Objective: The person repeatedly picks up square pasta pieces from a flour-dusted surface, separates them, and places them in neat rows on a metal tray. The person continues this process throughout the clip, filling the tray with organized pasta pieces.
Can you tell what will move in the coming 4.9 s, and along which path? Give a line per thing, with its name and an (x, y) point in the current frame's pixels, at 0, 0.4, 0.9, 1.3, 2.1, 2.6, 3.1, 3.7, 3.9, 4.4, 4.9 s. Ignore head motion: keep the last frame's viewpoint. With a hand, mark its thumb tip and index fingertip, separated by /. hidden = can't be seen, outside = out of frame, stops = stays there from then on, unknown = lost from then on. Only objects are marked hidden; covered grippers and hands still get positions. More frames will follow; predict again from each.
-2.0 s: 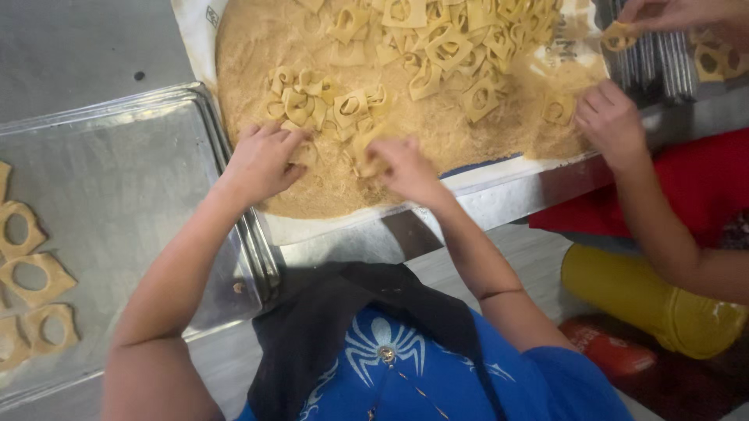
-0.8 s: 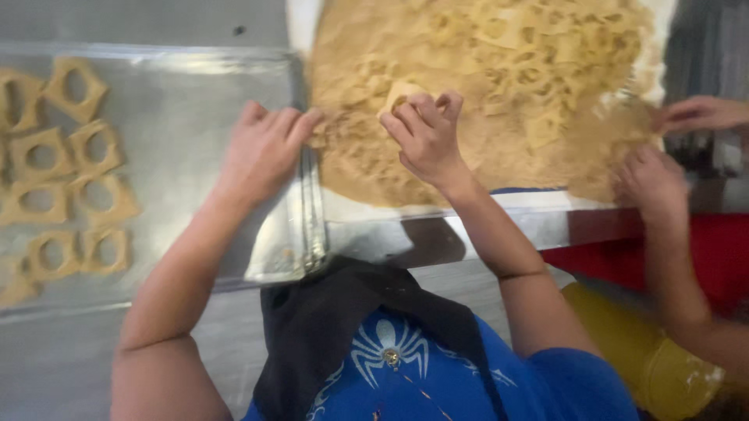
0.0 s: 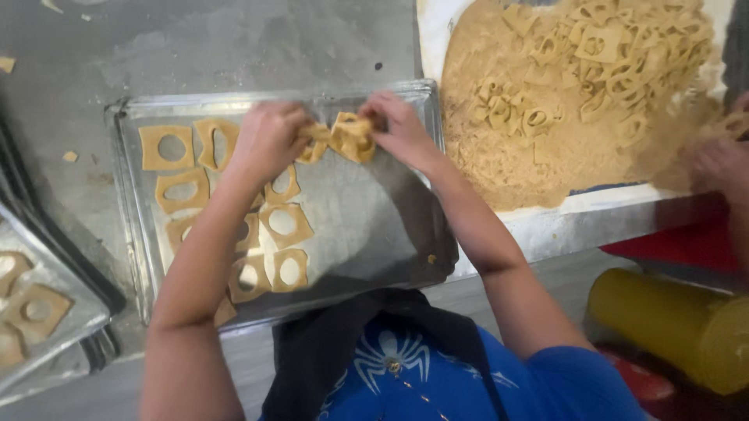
bunch of square pasta pieces: (314, 140) (340, 169) (342, 191) hidden hidden hidden hidden hidden hidden hidden hidden
bunch of square pasta pieces: (353, 136) (409, 123) (383, 178) (414, 157) hidden hidden hidden hidden hidden hidden hidden
square pasta piece with hole: hidden (373, 126) (373, 126) (373, 126) (373, 126) (362, 116) (237, 116) stops
square pasta piece with hole: hidden hidden hidden (386, 175) (380, 186) (365, 167) (358, 165) (350, 163) (350, 166) (230, 156) (230, 156)
square pasta piece with hole: hidden hidden hidden hidden (402, 145) hidden hidden (395, 142) (408, 142) (395, 142) (281, 149)
left hand: (306, 137)/(311, 126) (335, 176)/(337, 162) (340, 196)/(340, 186) (358, 206)/(360, 182) (383, 198)/(379, 183) (363, 160)/(359, 146) (389, 162)/(388, 151) (349, 158)/(346, 136) (345, 160)/(347, 137) (342, 172)/(338, 150) (345, 208)/(343, 190)
right hand: (370, 133)/(366, 116) (420, 110)/(421, 98) (391, 175)/(389, 165) (424, 155)/(423, 139) (402, 122)/(397, 109) (377, 134)/(373, 119) (378, 149)/(376, 134) (381, 148)/(382, 137) (359, 170)/(363, 150) (382, 149)/(388, 136) (428, 135)/(430, 130)

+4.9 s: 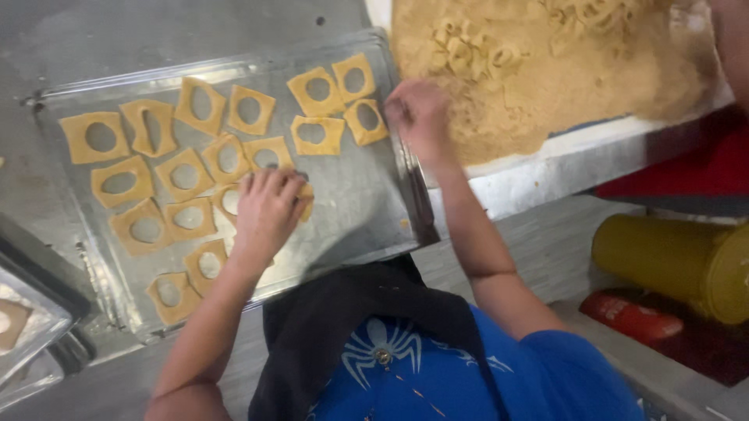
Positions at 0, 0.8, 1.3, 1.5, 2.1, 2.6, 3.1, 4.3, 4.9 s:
square pasta piece with hole: hidden hidden hidden hidden hidden hidden (367, 142) (355, 150) (357, 175)
left hand: (310, 202)/(304, 184) (348, 35)/(341, 17) (373, 95)/(362, 68) (356, 121)/(353, 92) (341, 133)/(338, 121) (357, 137)/(350, 126) (360, 141)/(345, 105) (340, 162)/(344, 144) (349, 158)/(348, 151)
right hand: (391, 109)/(393, 104) (427, 55)/(412, 58) (397, 117)/(405, 101) (371, 151)/(381, 135) (380, 155)/(382, 145) (369, 137)/(367, 124) (373, 120)/(376, 111) (390, 151)/(391, 138) (391, 151)/(393, 144)

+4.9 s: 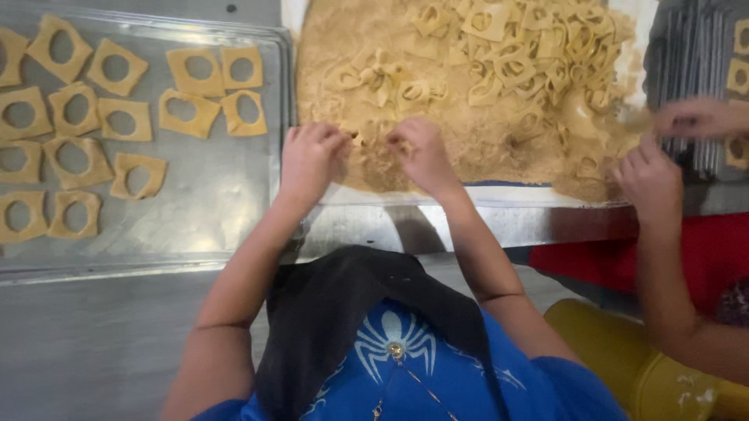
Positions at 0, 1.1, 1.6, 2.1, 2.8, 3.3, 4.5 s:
square pasta piece with hole: (394, 147) (336, 125) stops
square pasta piece with hole: (350, 143) (298, 120) stops
left hand: (344, 144)/(345, 136) (278, 71)/(283, 64) (399, 92)/(410, 76) (406, 60)/(405, 44) (420, 60)/(424, 45) (386, 94)/(413, 61) (392, 143)/(385, 134)
right hand: (386, 147)/(390, 140) (353, 120)/(350, 116) (429, 98)/(437, 82) (439, 94)/(441, 88) (457, 87)/(464, 72) (468, 82)/(473, 72) (439, 116)/(443, 114)

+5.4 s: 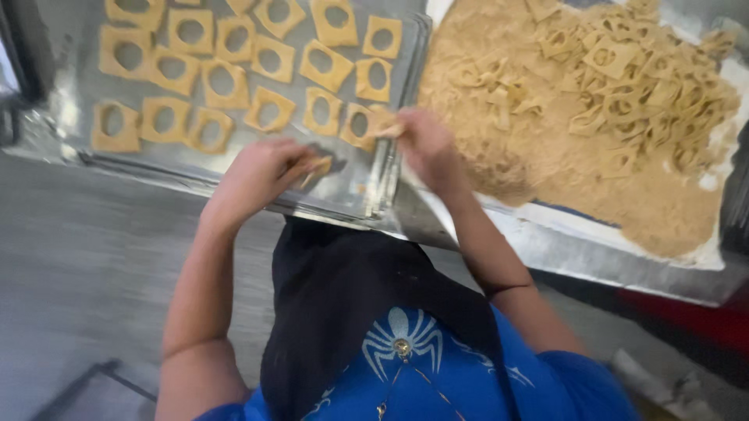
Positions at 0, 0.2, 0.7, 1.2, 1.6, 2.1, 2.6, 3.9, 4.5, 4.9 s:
metal baking tray: (246, 94) (246, 94) (246, 94) (246, 94) (247, 62) (268, 55) (201, 8) hidden hidden hidden
square pasta piece with hole: (316, 171) (266, 170) (241, 145) (253, 120) (253, 120) (253, 120) (253, 120) hidden hidden hidden
small stack of square pasta pieces: (386, 124) (306, 174) (292, 167) (309, 145) (309, 145) (309, 145) (309, 145) hidden hidden hidden
left hand: (311, 166)/(310, 156) (276, 161)/(276, 152) (260, 146)/(262, 130) (263, 135)/(263, 119) (160, 104)/(122, 88) (117, 54)/(116, 69) (100, 119)/(101, 114) (371, 111)/(383, 79) (408, 92)/(417, 78) (406, 96)/(415, 73)
right hand: (403, 133)/(401, 118) (321, 169)/(321, 156) (324, 172)/(331, 167) (383, 113)/(392, 113) (395, 90)/(407, 93) (406, 77)/(424, 89) outside (408, 116)/(421, 108) (444, 121)/(451, 112) (462, 138)/(473, 127)

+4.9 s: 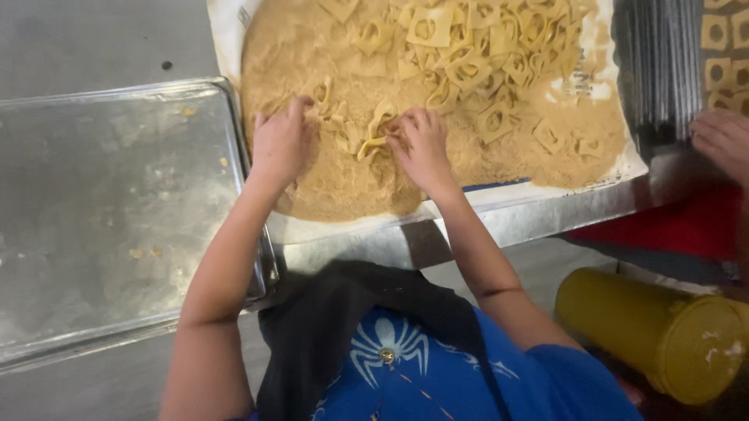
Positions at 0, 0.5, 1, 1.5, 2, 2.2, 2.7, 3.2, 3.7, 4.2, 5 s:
handful of square pasta pieces: (309, 115) (317, 127) (309, 131) (308, 148) (316, 141) (312, 142) (298, 86) (314, 95) (297, 124) (298, 69) (332, 118)
handful of square pasta pieces: (374, 143) (366, 149) (355, 175) (354, 177) (359, 167) (361, 165) (347, 118) (364, 120) (358, 153) (371, 119) (420, 121)
left hand: (311, 129)/(309, 105) (315, 135)/(313, 106) (318, 142)/(307, 112) (314, 160)/(311, 121) (319, 160)/(317, 147) (325, 179)/(324, 153) (317, 129)/(315, 85) (315, 105)/(315, 80) (317, 145)/(320, 116) (323, 101)/(318, 60) (355, 142)/(367, 101)
right hand: (384, 145)/(390, 130) (376, 161)/(374, 148) (368, 180)/(367, 170) (364, 167)/(362, 164) (362, 158)/(373, 148) (365, 168)/(371, 159) (350, 141)/(354, 122) (358, 136)/(361, 111) (361, 157)/(358, 152) (379, 117)/(368, 94) (420, 126)/(425, 102)

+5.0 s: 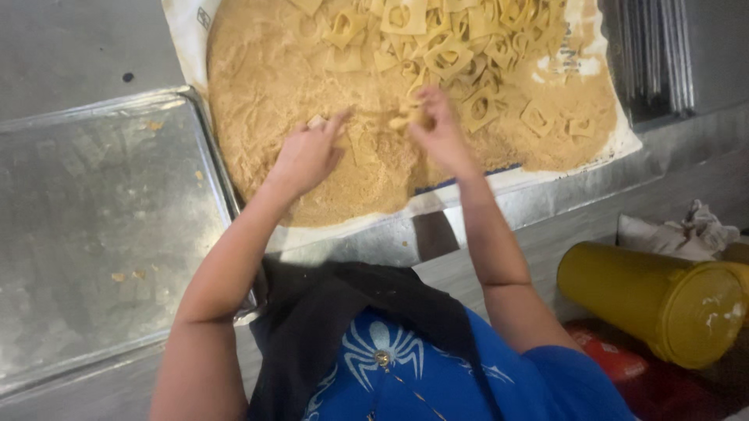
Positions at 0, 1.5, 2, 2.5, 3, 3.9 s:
handful of square pasta pieces: (316, 123) hidden (274, 79) (314, 128) (262, 92) (314, 109)
handful of square pasta pieces: (410, 117) (400, 98) (357, 132) (356, 129) (359, 133) (377, 27)
left hand: (343, 146)/(351, 102) (344, 24)/outside (296, 90)/(283, 57) (339, 140)/(329, 105) (288, 127)/(297, 91) (316, 125)/(312, 87)
right hand: (409, 123)/(413, 96) (410, 113)/(414, 85) (361, 139)/(360, 123) (374, 124)/(378, 105) (363, 157)/(344, 128) (379, 16)/outside

